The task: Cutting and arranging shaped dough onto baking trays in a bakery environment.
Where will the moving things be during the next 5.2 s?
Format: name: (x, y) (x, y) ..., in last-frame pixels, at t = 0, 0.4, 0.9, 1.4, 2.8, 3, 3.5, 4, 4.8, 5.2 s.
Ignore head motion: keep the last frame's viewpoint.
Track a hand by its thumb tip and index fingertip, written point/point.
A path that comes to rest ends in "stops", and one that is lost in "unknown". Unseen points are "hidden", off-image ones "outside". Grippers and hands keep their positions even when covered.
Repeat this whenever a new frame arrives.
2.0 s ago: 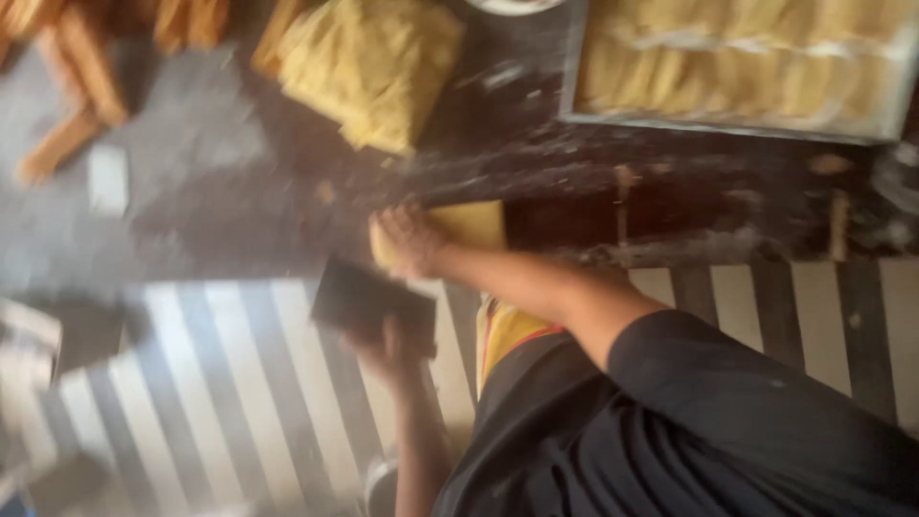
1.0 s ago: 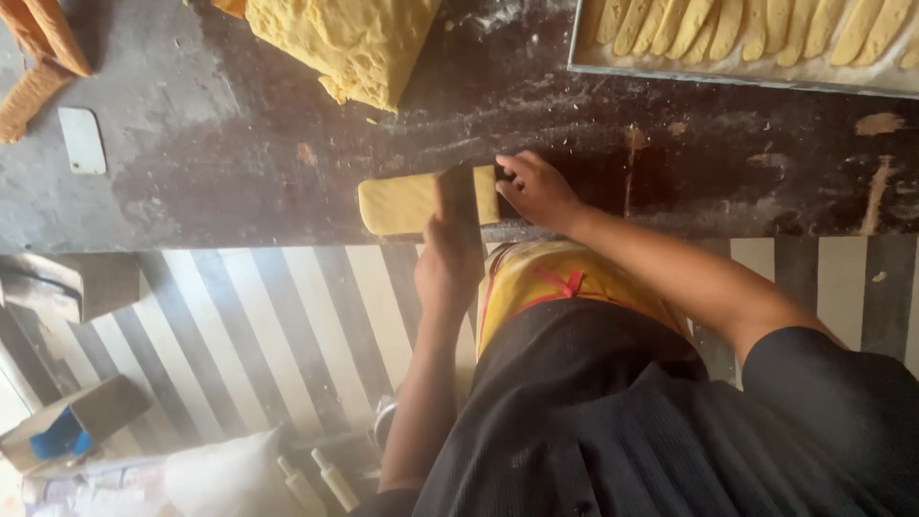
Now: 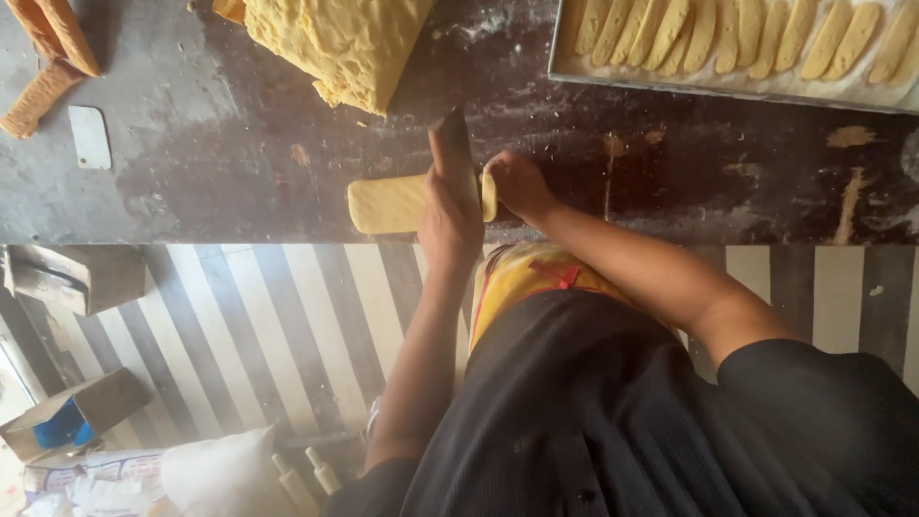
dark dough scraper with wooden handle: (454, 151) (450, 190) (449, 134) (436, 199) (434, 207) (432, 202) (449, 182) (448, 138) (443, 191) (439, 121)
bunch of yellow dough slices: (488, 195) (486, 203) (487, 216) (489, 195) hidden hidden hidden hidden hidden hidden
left hand: (465, 188)/(436, 164) (454, 219)/(436, 199) (454, 167)/(439, 150) (450, 225)/(428, 200) (446, 219)/(411, 196) (434, 218)/(404, 199) (457, 222)/(433, 186) (461, 170)/(441, 148) (448, 220)/(429, 198) (457, 165)/(429, 134)
right hand: (488, 166)/(487, 182) (477, 173)/(478, 162) (462, 184)/(463, 174) (493, 176)/(486, 165) (455, 167)/(453, 151) (498, 168)/(500, 148) (469, 174)/(468, 163) (466, 184)/(471, 186) (461, 178)/(466, 157) (461, 183)/(461, 179)

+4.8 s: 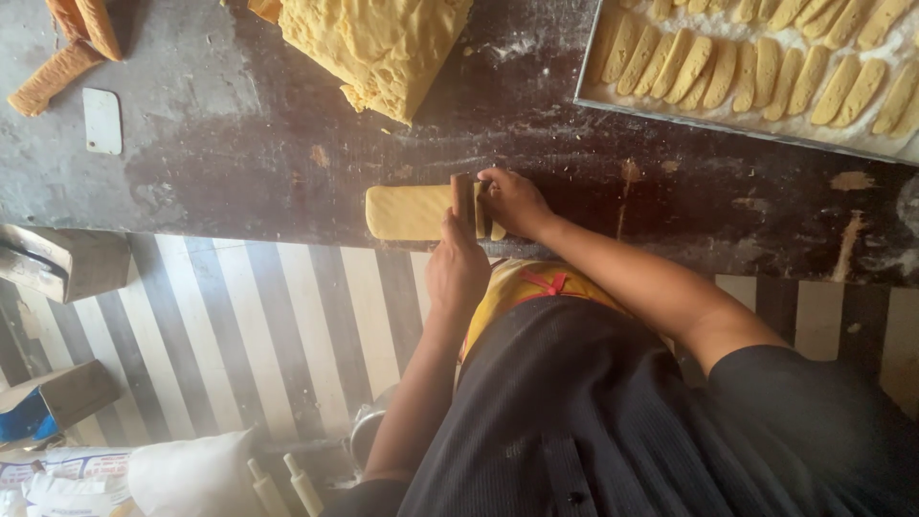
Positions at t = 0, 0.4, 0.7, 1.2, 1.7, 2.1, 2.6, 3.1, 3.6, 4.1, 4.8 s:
dark dough scraper with wooden handle: (464, 204) (465, 138) (454, 163) (449, 218) (465, 223) (441, 225) (455, 207) (452, 152) (448, 204) (461, 187) (452, 209)
bunch of yellow dough slices: (495, 227) (499, 228) (497, 209) (550, 145) hidden hidden hidden hidden hidden hidden hidden
bunch of yellow dough slices: hidden hidden hidden hidden hidden hidden hidden hidden (488, 218) (492, 231) (507, 223)
left hand: (467, 231)/(449, 209) (478, 181)/(454, 149) (474, 198)/(443, 175) (457, 240)/(428, 222) (467, 245)/(435, 227) (456, 255)/(417, 228) (459, 235)/(437, 209) (465, 184)/(443, 155) (455, 232)/(432, 206) (477, 216)/(448, 188) (462, 232)/(432, 209)
right hand: (479, 194)/(483, 175) (480, 198)/(478, 194) (495, 190)/(489, 181) (550, 136)/(546, 130) (589, 18)/(585, 1) (502, 201)/(500, 179) (476, 201)/(477, 179) (472, 204)/(474, 204) (483, 191)/(484, 186) (471, 200)/(472, 182) (502, 206)/(500, 200)

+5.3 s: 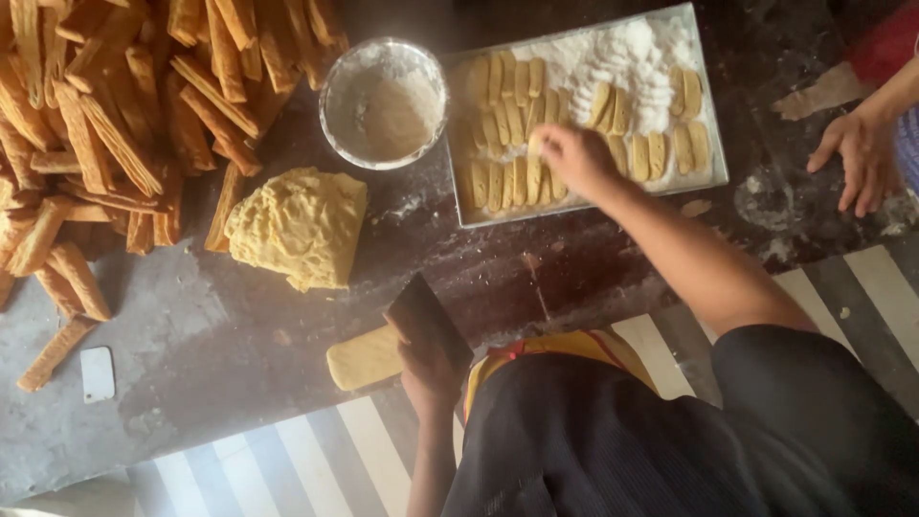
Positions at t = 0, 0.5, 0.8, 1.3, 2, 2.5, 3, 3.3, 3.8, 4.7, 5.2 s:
dark dough scraper with wooden handle: (428, 325) (430, 325) (397, 345) (397, 324) (383, 301) (399, 326) (383, 300) (383, 328) (445, 322) (404, 327) (391, 313)
bunch of yellow dough slices: hidden hidden hidden hidden (438, 319) (441, 334) (436, 322) (429, 324) (545, 211) hidden hidden
left hand: (441, 343)/(406, 335) (436, 348)/(406, 337) (412, 361)/(377, 344) (405, 346)/(387, 329) (407, 332)/(379, 316) (412, 353)/(388, 332) (406, 326)/(380, 311) (404, 357)/(387, 347) (447, 340)/(421, 324) (423, 353)/(399, 350) (404, 339)/(384, 328)
right hand: (539, 142)/(535, 140) (475, 231)/(470, 228) (442, 312)/(435, 293) (415, 312)/(409, 299) (430, 292)/(427, 297) (414, 311)/(413, 297) (425, 307)/(426, 310) (422, 314)/(418, 310) (545, 207)/(543, 203) (469, 301)/(462, 284) (412, 307)/(407, 290)

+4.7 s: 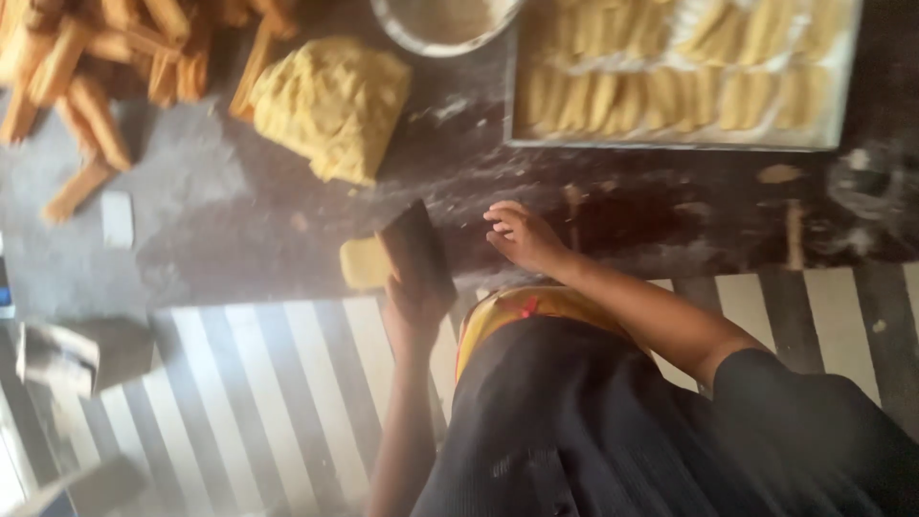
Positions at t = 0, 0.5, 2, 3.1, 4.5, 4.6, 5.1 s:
dark dough scraper with wooden handle: (416, 250) (405, 234) (400, 185) (489, 221) (404, 221) (406, 224) (405, 177)
bunch of yellow dough slices: hidden hidden (451, 256) (670, 107) hidden hidden hidden
left hand: (432, 280)/(407, 272) (415, 263)/(396, 247) (423, 219)/(396, 202) (489, 254)/(455, 232) (412, 247)/(396, 235) (413, 250)/(398, 235) (420, 212)/(393, 194)
right hand: (490, 236)/(485, 217) (428, 231)/(426, 212) (431, 229)/(429, 217) (676, 104)/(668, 109) (426, 218)/(423, 203) (425, 215)/(424, 206) (435, 209)/(438, 216)

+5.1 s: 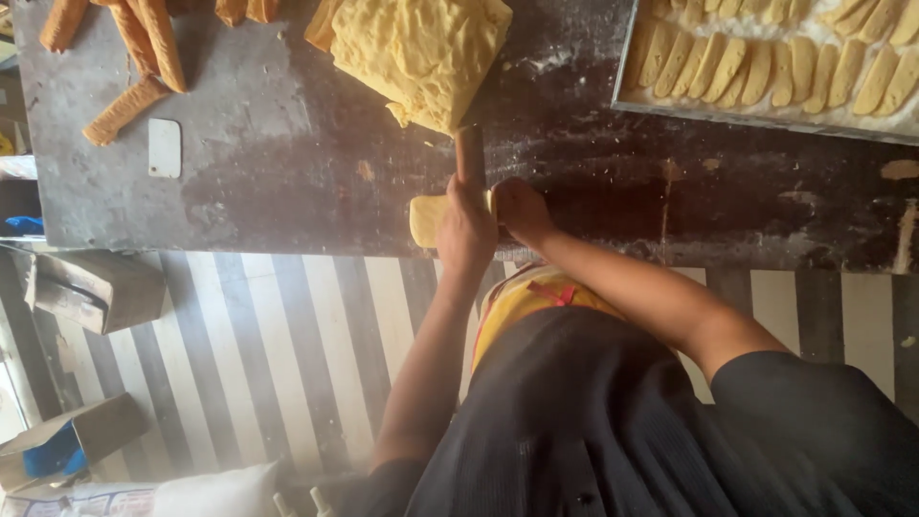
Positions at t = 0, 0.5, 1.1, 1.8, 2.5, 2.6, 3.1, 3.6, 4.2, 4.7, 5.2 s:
dark dough scraper with wooden handle: (471, 158) (454, 205) (466, 206) (441, 201) (542, 211) (548, 213) (519, 212) (453, 205) (465, 155) (459, 204) (458, 156)
bunch of yellow dough slices: (492, 204) (495, 223) (498, 239) (495, 219) (834, 39) outside hidden hidden hidden hidden hidden
left hand: (480, 196)/(455, 173) (463, 240)/(442, 220) (473, 246)/(455, 216) (458, 236)/(438, 230) (540, 241)/(516, 214) (549, 247)/(523, 218) (532, 250)/(491, 221) (458, 232)/(444, 222) (472, 191)/(457, 172) (463, 239)/(450, 213) (483, 194)/(452, 180)
right hand: (491, 195)/(491, 202) (489, 197)/(493, 195) (477, 201)/(480, 190) (495, 203)/(492, 195) (843, 42)/(840, 28) outside (616, 176)/(611, 168) (485, 217)/(485, 189) (476, 214)/(476, 211) (484, 204)/(487, 195) (475, 200)/(479, 188)

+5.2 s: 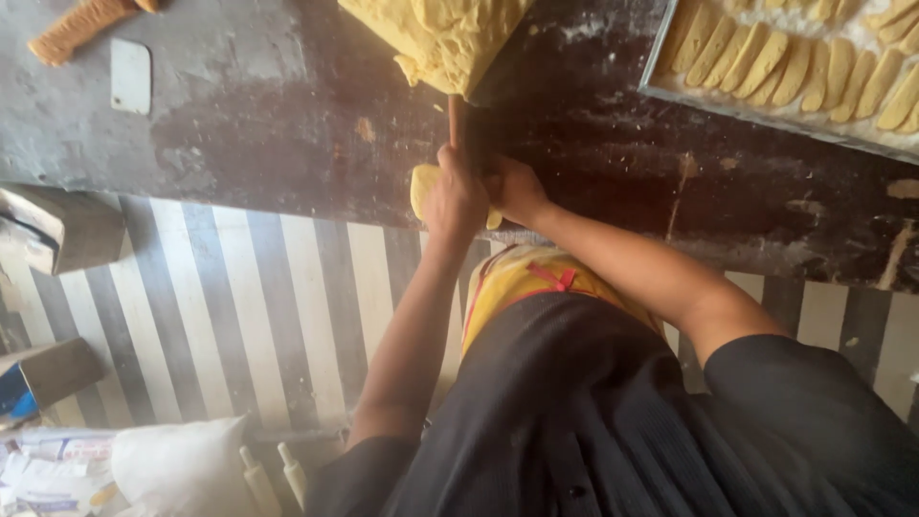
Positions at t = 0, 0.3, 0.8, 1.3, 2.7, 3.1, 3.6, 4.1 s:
dark dough scraper with wooden handle: (462, 129) (449, 152) (458, 197) (570, 194) (467, 160) (458, 148) (458, 178) (457, 140)
bunch of yellow dough slices: (494, 217) (488, 193) (552, 175) outside hidden hidden hidden hidden
left hand: (485, 172)/(454, 153) (462, 203)/(438, 183) (468, 228)/(445, 214) (569, 226)/(536, 197) (469, 203)/(446, 172) (469, 200)/(440, 171) (460, 223)/(441, 188) (471, 184)/(451, 164)
right hand: (476, 176)/(480, 164) (486, 175)/(484, 161) (555, 177)/(553, 162) outside (474, 169)/(477, 170) (492, 162)/(486, 165) (472, 174)/(474, 156) (476, 177)/(484, 161)

